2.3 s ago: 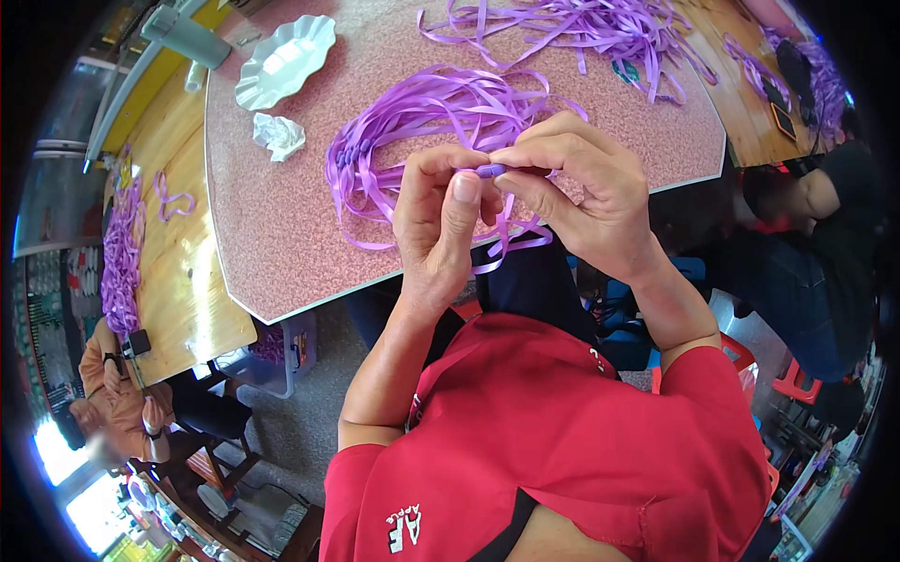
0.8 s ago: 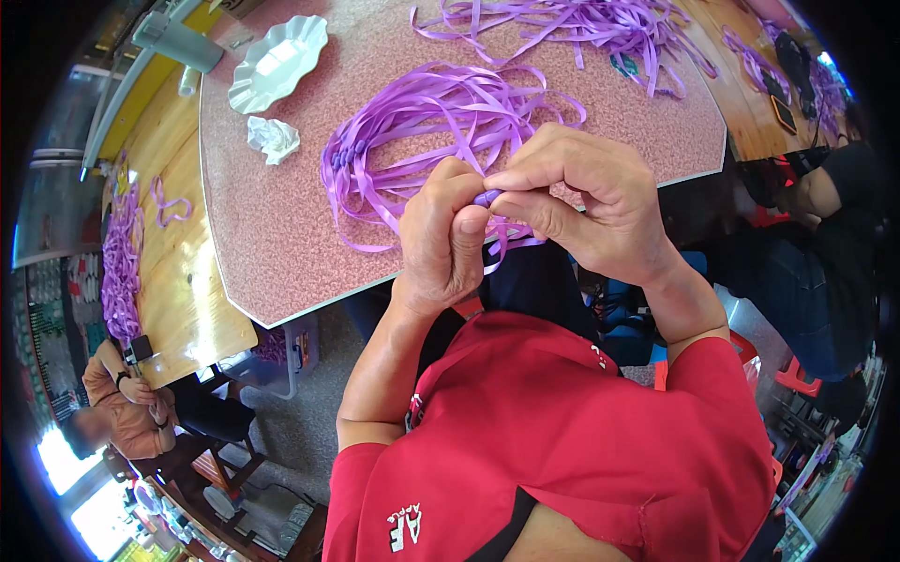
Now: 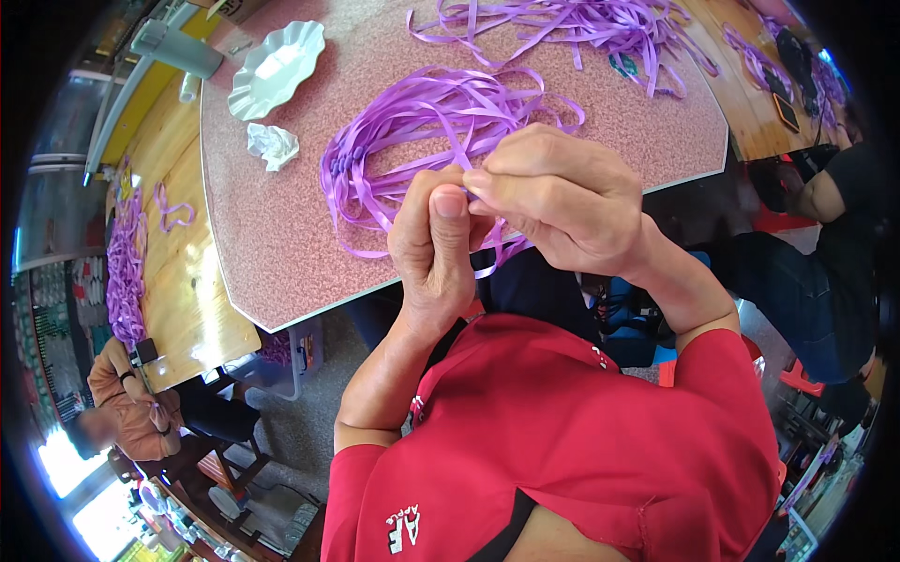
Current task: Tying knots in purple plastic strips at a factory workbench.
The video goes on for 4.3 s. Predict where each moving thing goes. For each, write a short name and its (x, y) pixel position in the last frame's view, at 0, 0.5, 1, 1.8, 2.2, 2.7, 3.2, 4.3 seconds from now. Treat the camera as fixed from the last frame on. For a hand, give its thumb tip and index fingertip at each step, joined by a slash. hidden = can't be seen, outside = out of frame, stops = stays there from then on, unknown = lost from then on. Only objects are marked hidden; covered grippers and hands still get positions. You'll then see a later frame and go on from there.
purple ribbon with bead clasp: (471, 194) (472, 181) (481, 178) (479, 188) (472, 206) (474, 221) (464, 205) (358, 130)
left hand: (447, 194)/(477, 201) (433, 174)/(475, 199) (447, 173)/(479, 205) (471, 204)/(474, 193) (481, 210)/(466, 189) (471, 233)/(480, 206) (454, 215)/(467, 192) (359, 141)/(349, 141)
right hand: (483, 204)/(480, 183) (490, 202)/(477, 168) (502, 187)/(485, 163) (494, 198)/(488, 174) (486, 214)/(483, 187) (488, 232)/(477, 209) (477, 219)/(466, 187) (522, 123)/(509, 76)

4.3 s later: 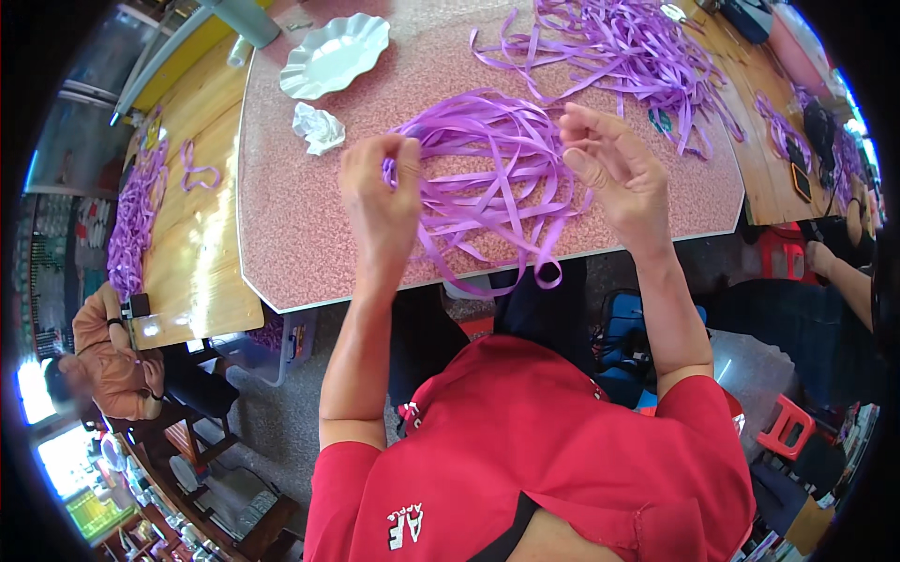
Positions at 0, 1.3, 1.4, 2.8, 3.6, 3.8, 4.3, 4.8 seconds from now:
purple ribbon strip: hidden (544, 21) (547, 22) (454, 75) (523, 120) (511, 142) (520, 165) (523, 179)
left hand: (412, 146)/(402, 143) (513, 33)/(519, 40) (508, 31)/(515, 39) (382, 62)/(375, 58) (483, 118)/(494, 132) (500, 137)/(503, 151) (516, 149)/(515, 178) (515, 164)/(517, 186)
right hand: (569, 162)/(567, 117) (580, 21)/(581, 22) (589, 21)/(589, 21) (469, 74)/(475, 73) (537, 127)/(534, 109) (526, 154)/(518, 133) (539, 171)/(533, 160) (543, 187)/(543, 176)

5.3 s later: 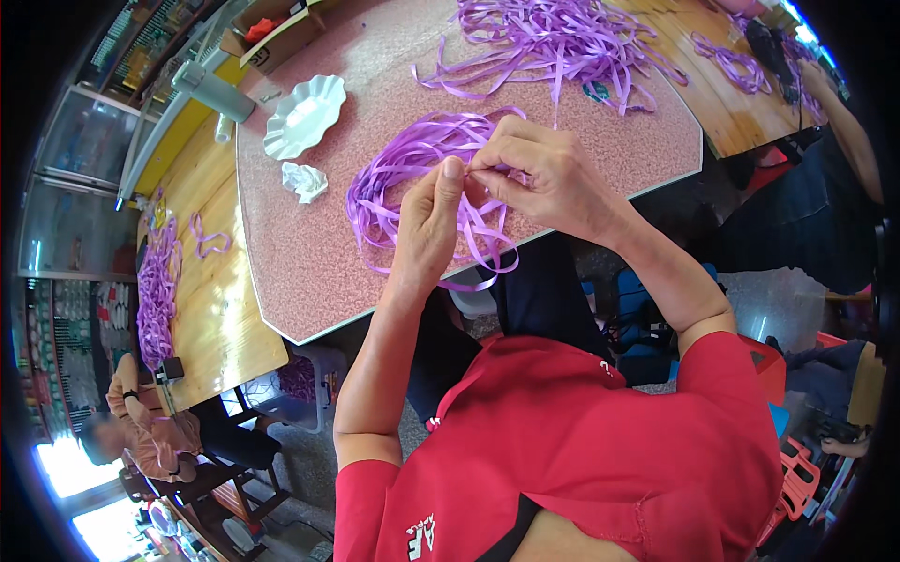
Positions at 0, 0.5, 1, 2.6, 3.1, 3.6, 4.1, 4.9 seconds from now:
left hand: (456, 163)/(471, 178) (459, 195)/(464, 195) (463, 189)/(454, 187) (465, 166)/(465, 164) (467, 168)/(464, 167) (476, 170)/(463, 168) (460, 168)/(452, 161) (471, 177)/(459, 164)
right hand: (486, 174)/(485, 165) (497, 157)/(484, 148) (480, 169)/(473, 175) (487, 162)/(484, 156) (479, 161)/(475, 164) (487, 157)/(484, 151) (487, 170)/(480, 161) (489, 168)/(483, 158)

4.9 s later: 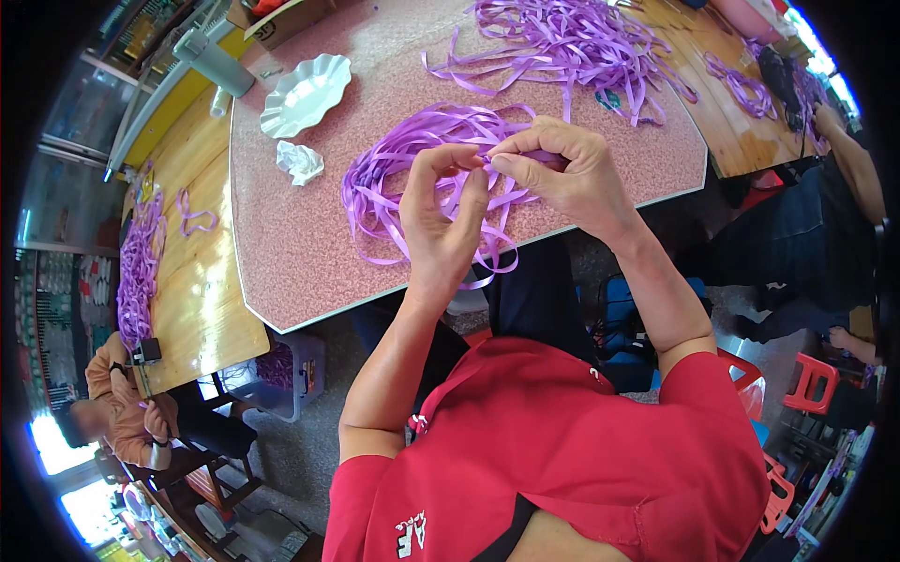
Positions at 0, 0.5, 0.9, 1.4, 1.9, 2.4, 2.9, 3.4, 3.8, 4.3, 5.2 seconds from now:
purple ribbon strip: (485, 160) (488, 161) (485, 163) (494, 184) (579, 152) (625, 157) (573, 161) (494, 181) (424, 185) (410, 196) (448, 177)
left hand: (481, 172)/(471, 158) (479, 170)/(472, 164) (481, 175)/(471, 172) (489, 199)/(484, 192) (453, 221)/(457, 213) (522, 113)/(529, 106) (417, 173)/(417, 178) (321, 233)/(327, 241) (411, 199)/(421, 192) (396, 201)/(394, 172) (455, 195)/(465, 207)
right hand: (502, 165)/(497, 154) (504, 167)/(498, 158) (506, 167)/(500, 159) (512, 180)/(513, 176) (579, 159)/(580, 167) (775, 230)/(750, 238) (727, 142)/(714, 135) (648, 92)/(652, 80) (433, 211)/(410, 172) (435, 204)/(424, 189) (454, 167)/(444, 156)

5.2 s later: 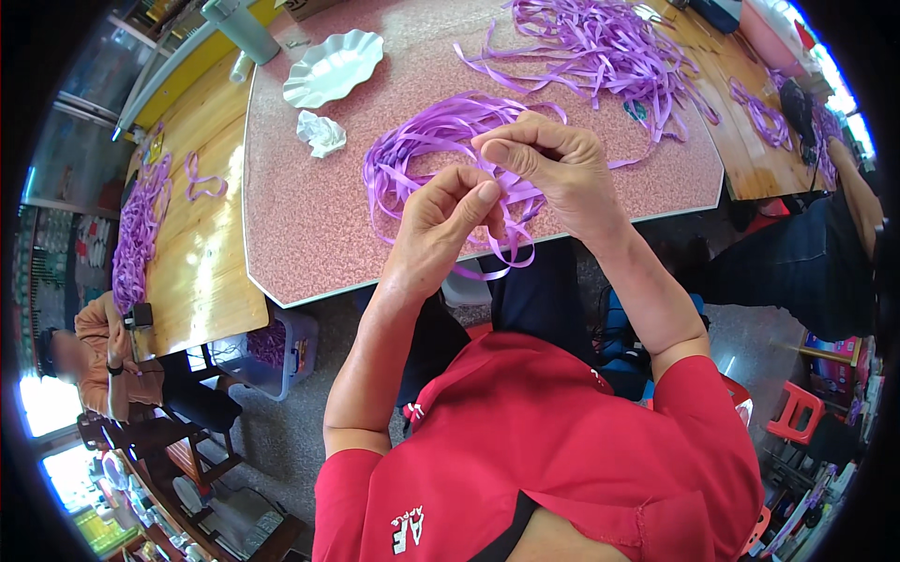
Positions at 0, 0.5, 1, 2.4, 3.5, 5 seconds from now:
purple ribbon strip: (484, 163) (480, 185) (485, 178) (494, 166) stops
left hand: (489, 181)/(495, 195) (459, 161)/(479, 188) (477, 171)/(483, 186) (497, 191)/(493, 184) (482, 171)/(483, 160) (493, 179)/(483, 170)
right hand: (493, 153)/(482, 142) (503, 186)/(508, 175) (509, 185)/(504, 169) (504, 171)/(498, 177) (510, 172)/(506, 159) (510, 165)/(504, 169)

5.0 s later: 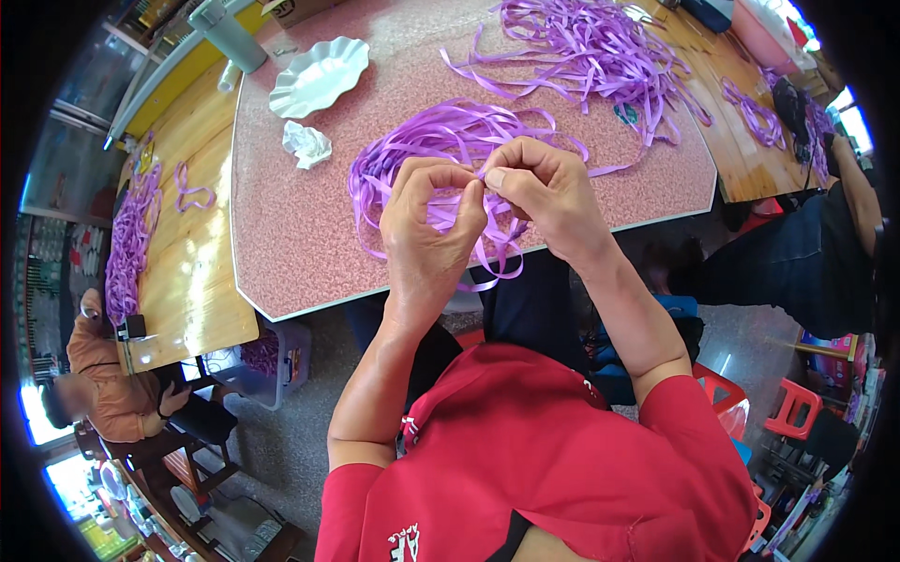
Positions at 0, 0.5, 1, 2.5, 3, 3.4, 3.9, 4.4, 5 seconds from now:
purple ribbon strip: (481, 174) (471, 173) (463, 175) (466, 175) (460, 168) (463, 176) (473, 176) (479, 195) (492, 174)
left hand: (477, 191)/(466, 182) (467, 187)/(457, 179) (461, 182)/(451, 180) (454, 187)/(450, 177) (460, 181)/(457, 174) (457, 183)/(461, 186) (448, 166)/(467, 145) (463, 186)/(473, 203) (452, 155)/(448, 159)
right hand: (494, 177)/(488, 181) (487, 183)/(480, 175) (480, 172)/(476, 179) (475, 168)/(470, 169) (476, 173)/(472, 168) (476, 174)/(472, 166) (487, 170)/(483, 163) (502, 200)/(491, 180) (503, 179)/(501, 172)

